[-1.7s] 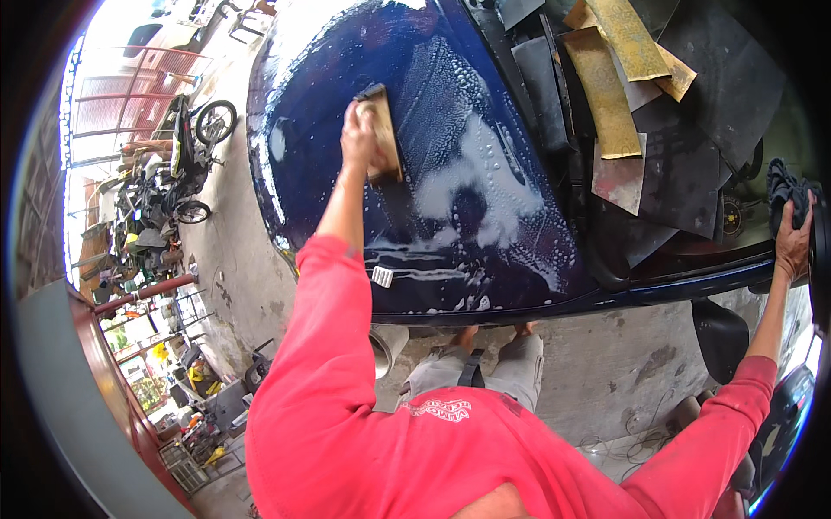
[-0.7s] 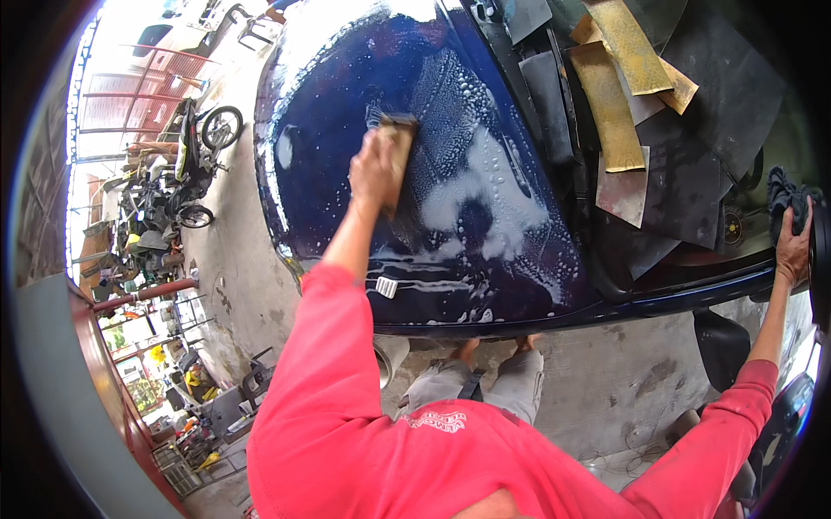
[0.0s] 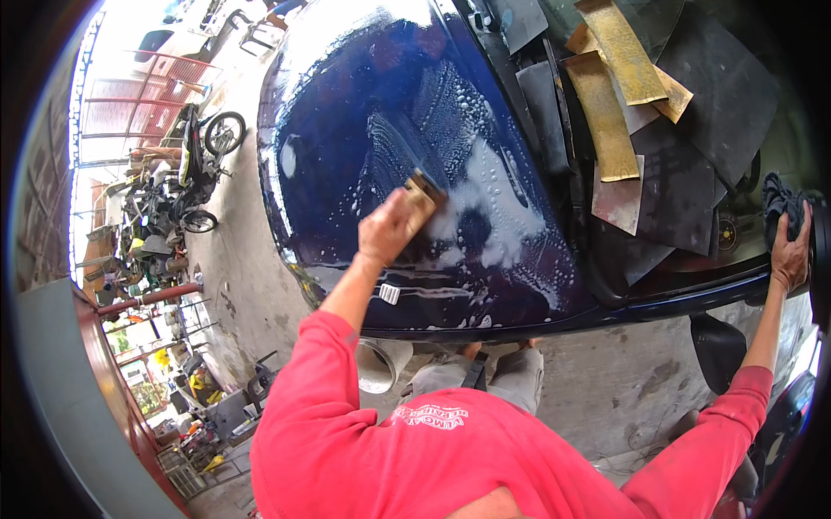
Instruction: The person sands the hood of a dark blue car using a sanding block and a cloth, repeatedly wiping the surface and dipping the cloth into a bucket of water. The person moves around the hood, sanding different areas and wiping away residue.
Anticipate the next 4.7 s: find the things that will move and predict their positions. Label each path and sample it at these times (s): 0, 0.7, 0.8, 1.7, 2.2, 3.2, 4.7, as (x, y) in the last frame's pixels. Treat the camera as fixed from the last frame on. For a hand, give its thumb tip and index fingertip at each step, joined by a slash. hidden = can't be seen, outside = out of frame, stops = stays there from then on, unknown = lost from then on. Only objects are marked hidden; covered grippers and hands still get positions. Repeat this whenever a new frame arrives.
wooden sanding block: (412, 211) (384, 124) (408, 144) (382, 142) (481, 194) (351, 214) (358, 232)
dark gray cloth: (783, 208) (788, 212) (787, 210) (789, 207) (660, 179) (489, 138) (486, 138)
left hand: (412, 209)/(406, 193) (379, 98)/(368, 96) (415, 131)/(402, 115) (376, 116)/(360, 116) (486, 179)/(474, 161) (342, 207)/(337, 192) (351, 229)/(350, 215)
right hand: (792, 211)/(806, 200) (795, 216)/(809, 205) (794, 215)/(808, 204) (794, 208)/(810, 199) (662, 166)/(672, 147) (489, 139)/(513, 101) (484, 140)/(510, 102)

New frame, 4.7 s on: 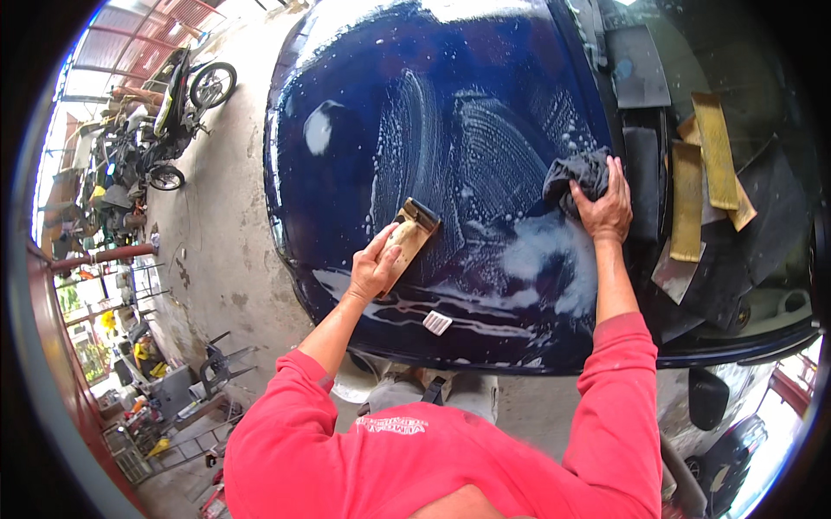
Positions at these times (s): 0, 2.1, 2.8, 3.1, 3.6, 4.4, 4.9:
wooden sanding block: (404, 244) (411, 121) (415, 42) (421, 101) (422, 108) (381, 69) (405, 53)
dark gray cloth: (576, 180) (566, 134) stops
left hand: (397, 238)/(395, 220) (408, 96)/(405, 84) (413, 18)/(408, 19) (418, 94)/(419, 81) (425, 105)/(423, 86) (375, 47)/(377, 50) (405, 29)/(401, 31)
right hand: (573, 181)/(611, 154) (561, 139)/(598, 109) (566, 138)/(602, 109) stops

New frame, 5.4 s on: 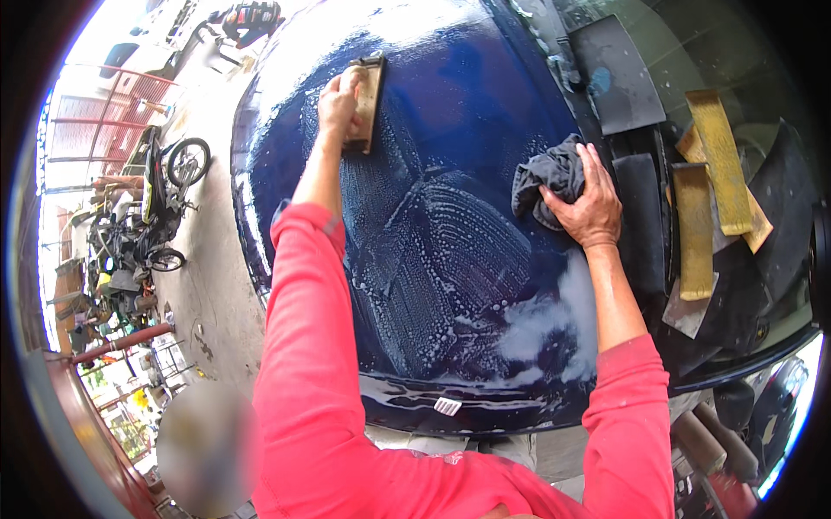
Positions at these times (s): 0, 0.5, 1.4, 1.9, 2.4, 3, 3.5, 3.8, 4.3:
wooden sanding block: (364, 105) (402, 90) (390, 79) (397, 73) (406, 75) (402, 71) (404, 76) (464, 180) (507, 293)
dark gray cloth: (548, 182) (545, 181) (545, 181) (544, 182) (546, 184) (546, 183) (547, 182) (549, 180) (548, 165)
left hand: (355, 77)/(354, 79) (405, 67)/(399, 59) (387, 58)/(380, 63) (394, 55)/(389, 51) (404, 49)/(400, 60) (403, 53)/(395, 53) (404, 57)/(400, 55) (472, 165)/(461, 146) (508, 281)/(487, 257)

